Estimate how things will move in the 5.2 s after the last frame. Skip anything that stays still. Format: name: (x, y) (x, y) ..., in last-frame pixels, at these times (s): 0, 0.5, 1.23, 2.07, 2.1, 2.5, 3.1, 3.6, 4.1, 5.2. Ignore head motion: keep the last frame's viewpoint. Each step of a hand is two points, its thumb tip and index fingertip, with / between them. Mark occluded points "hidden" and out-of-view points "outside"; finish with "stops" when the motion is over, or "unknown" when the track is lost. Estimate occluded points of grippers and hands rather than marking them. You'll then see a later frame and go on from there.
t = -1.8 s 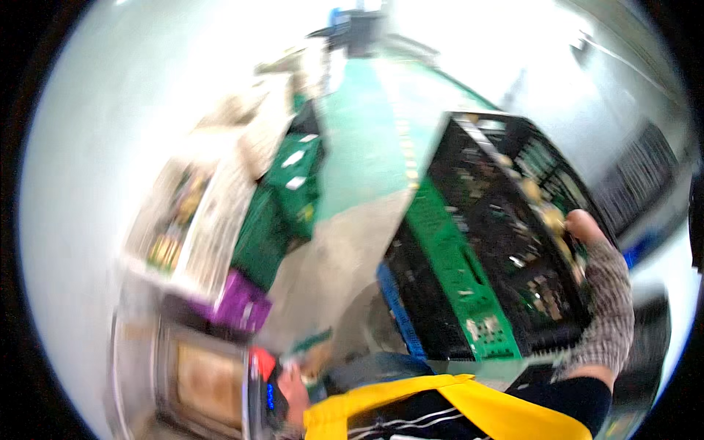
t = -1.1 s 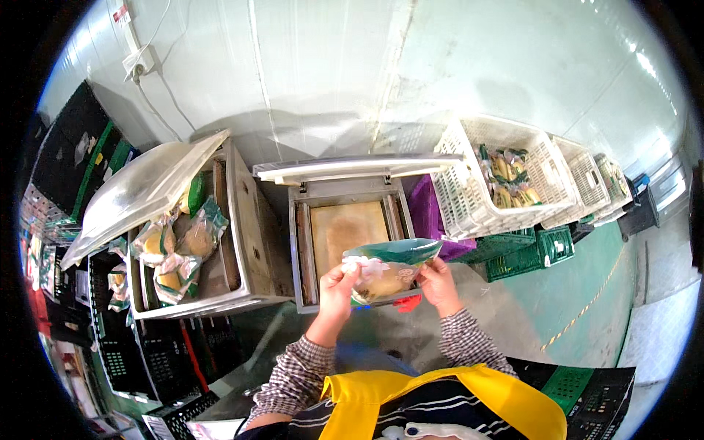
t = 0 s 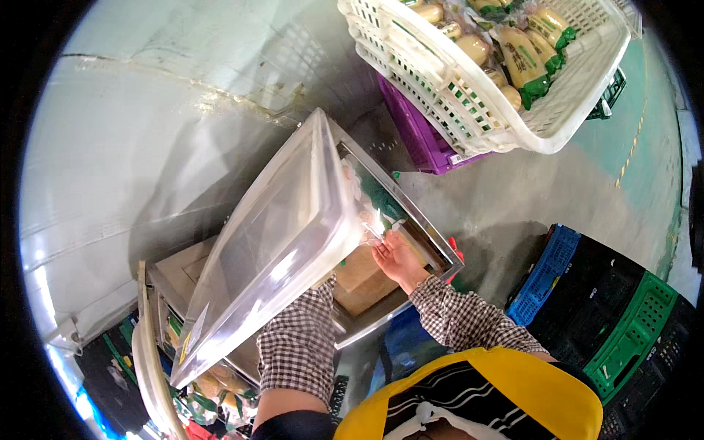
green and clear lotus root bag: (361, 207) (354, 213) (356, 197) (346, 168) (345, 167) (340, 152) stops
green and clear lotus root bag: (234, 404) (234, 404) (234, 404) (234, 404) (234, 404) (229, 381) (224, 343) (269, 360) (368, 197) (349, 207)
left hand: (346, 167)/(343, 175) (336, 176)/(327, 177) (337, 222)/(319, 199) (351, 229)/(336, 213) (351, 231)/(336, 216) (225, 328)/(210, 345) (212, 340)/(206, 340) (269, 375)/(263, 383) (377, 221)/(377, 227) (364, 237)/(364, 232)
right hand: (387, 233)/(385, 232) (407, 262)/(403, 238) (397, 226)/(392, 208) (406, 216)/(399, 198) (406, 215)/(398, 196) (395, 148)/(386, 134) (299, 274)/(287, 270) (271, 315)/(254, 298) (359, 156)/(359, 153) (323, 184)/(327, 183)

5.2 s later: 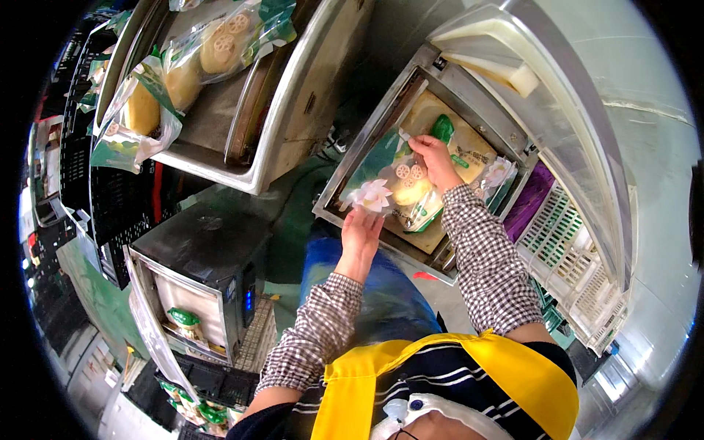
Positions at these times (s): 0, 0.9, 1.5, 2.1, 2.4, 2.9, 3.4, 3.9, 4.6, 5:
green and clear lotus root bag: (185, 324) (185, 324) (185, 324) (185, 324) (189, 322) (199, 369) outside outside outside outside
clear sealer lid with yellow sticker: (556, 126) (556, 126) (515, 129) (443, 147) (446, 139) hidden hidden hidden hidden hidden
left hand: (357, 205)/(362, 203) (357, 200)/(363, 188) (345, 214)/(346, 210) (209, 322)/(218, 321) (195, 304)/(204, 303) (208, 357)/(204, 346) outside outside outside outside
right hand: (410, 141)/(409, 144) (391, 176)/(385, 149) (519, 184)/(513, 96) (391, 216)/(375, 179) (399, 211)/(380, 171) (348, 216)/(312, 185) (309, 276)/(267, 276) (317, 274)/(277, 271) (319, 286)/(281, 284) (318, 287)/(281, 284)

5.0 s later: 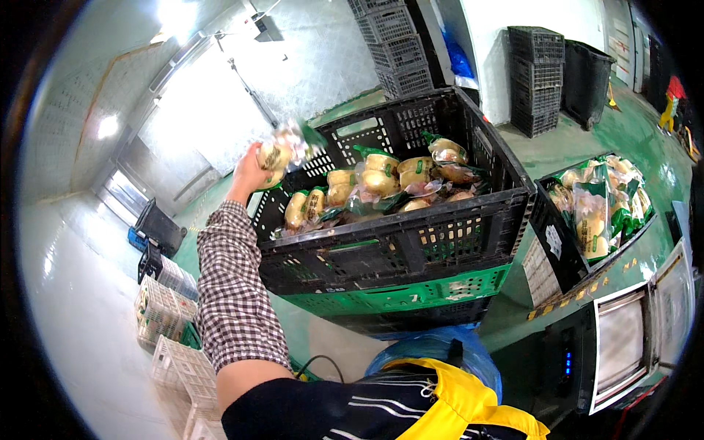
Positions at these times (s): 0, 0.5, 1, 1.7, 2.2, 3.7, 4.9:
green and clear lotus root bag: (282, 154) (300, 203) hidden hidden hidden hidden hidden
green and clear lotus root bag: hidden hidden hidden hidden hidden (624, 341) (611, 335)
left hand: (271, 174)/(261, 150) (263, 196)/(268, 195) (306, 175)/(309, 166) unknown
right hand: (510, 422)/(540, 414) (503, 429)/(532, 423) outside outside outside (638, 335)/(635, 336) (626, 313)/(624, 317)

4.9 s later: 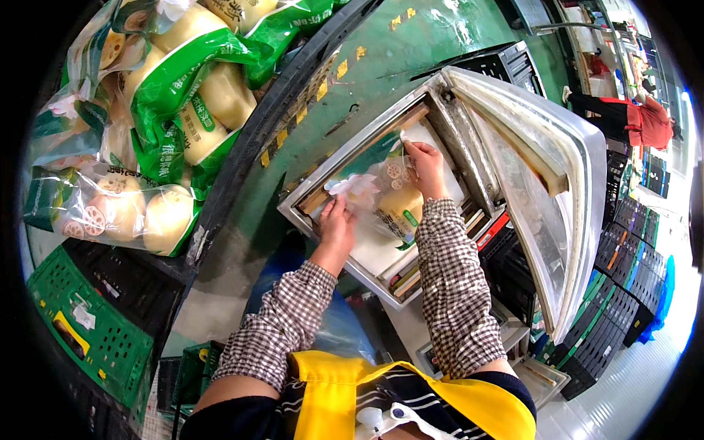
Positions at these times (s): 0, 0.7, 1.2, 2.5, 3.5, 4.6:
green and clear lotus root bag: (385, 192) (376, 192) (378, 190) (418, 212) stops
green and clear lotus root bag: hidden hidden hidden (553, 323) (538, 296) (551, 283)
clear sealer lid with red stripe: (539, 187) (539, 187) (539, 187) (395, 182) (387, 177) (390, 178)
left hand: (342, 193)/(346, 189) (334, 189)/(340, 183) (330, 189)/(336, 184) (371, 284)/(396, 265) stops
right hand: (407, 141)/(404, 147) (381, 152)/(374, 134) (380, 161)/(378, 147) (499, 330)/(507, 327) (539, 287)/(544, 293) (564, 288)/(565, 287)

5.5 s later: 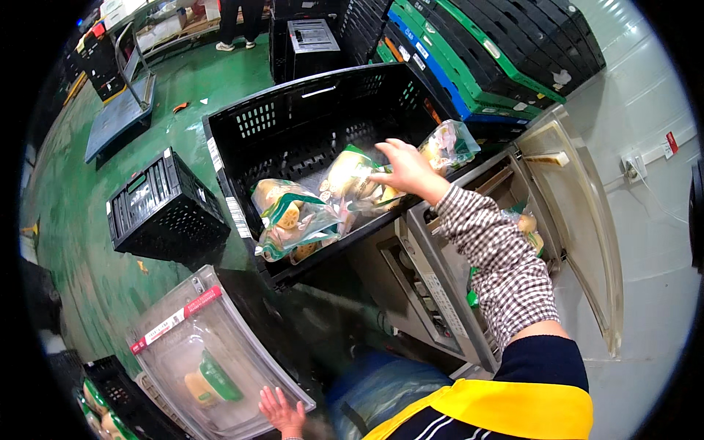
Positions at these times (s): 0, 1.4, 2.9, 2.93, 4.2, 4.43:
green and clear lotus root bag: (350, 178) (491, 204) hidden hidden hidden (509, 291)
green and clear lotus root bag: hidden (363, 181) (344, 176) (348, 173) (499, 251) (499, 251)
clear sealer lid with red stripe: (215, 357) (216, 371) (212, 362) (212, 360) (208, 381) (208, 383)
left hand: (299, 402)/(275, 389) (300, 389)/(277, 375) (307, 404)/(283, 389) (307, 404)/(283, 389) (305, 390)/(282, 377) (302, 386)/(278, 374)
right hand: (374, 172)/(382, 145) (529, 236)/(526, 226) (363, 190)/(345, 173) (359, 196)/(341, 182) (387, 245)/(378, 227) (440, 372)/(432, 366)

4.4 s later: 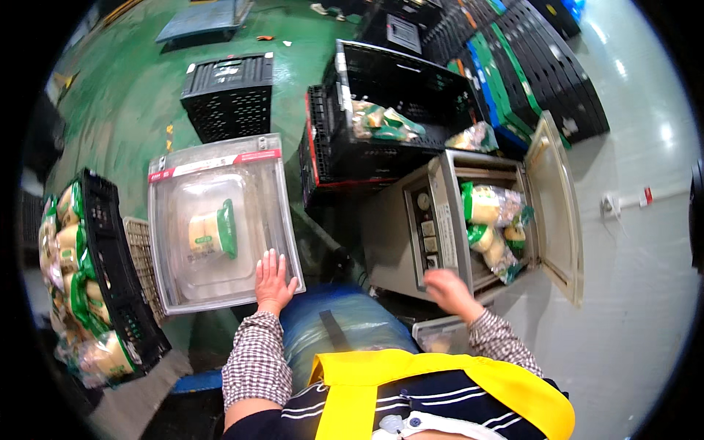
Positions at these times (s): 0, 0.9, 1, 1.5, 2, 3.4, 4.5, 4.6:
green and clear lotus root bag: (493, 205) (493, 205) (493, 205) (484, 202) (500, 213) (512, 414) (526, 403) (518, 406)
clear sealer lid with red stripe: (222, 225) (241, 215) (249, 217) stops
left hand: (295, 279)/(282, 255) (283, 267)/(266, 254) (306, 249)/(293, 246) (490, 177)/(489, 176) (507, 182)/(511, 184) (521, 374)/(520, 376) (511, 382)/(511, 375) (504, 393)/(505, 385)
right hand: (430, 289)/(426, 279) (458, 314)/(457, 307) (477, 286)/(476, 279) (492, 218)/(494, 218) (489, 238)/(487, 236) (475, 430)/(474, 428) (488, 415)/(494, 409) (472, 423)/(472, 417)

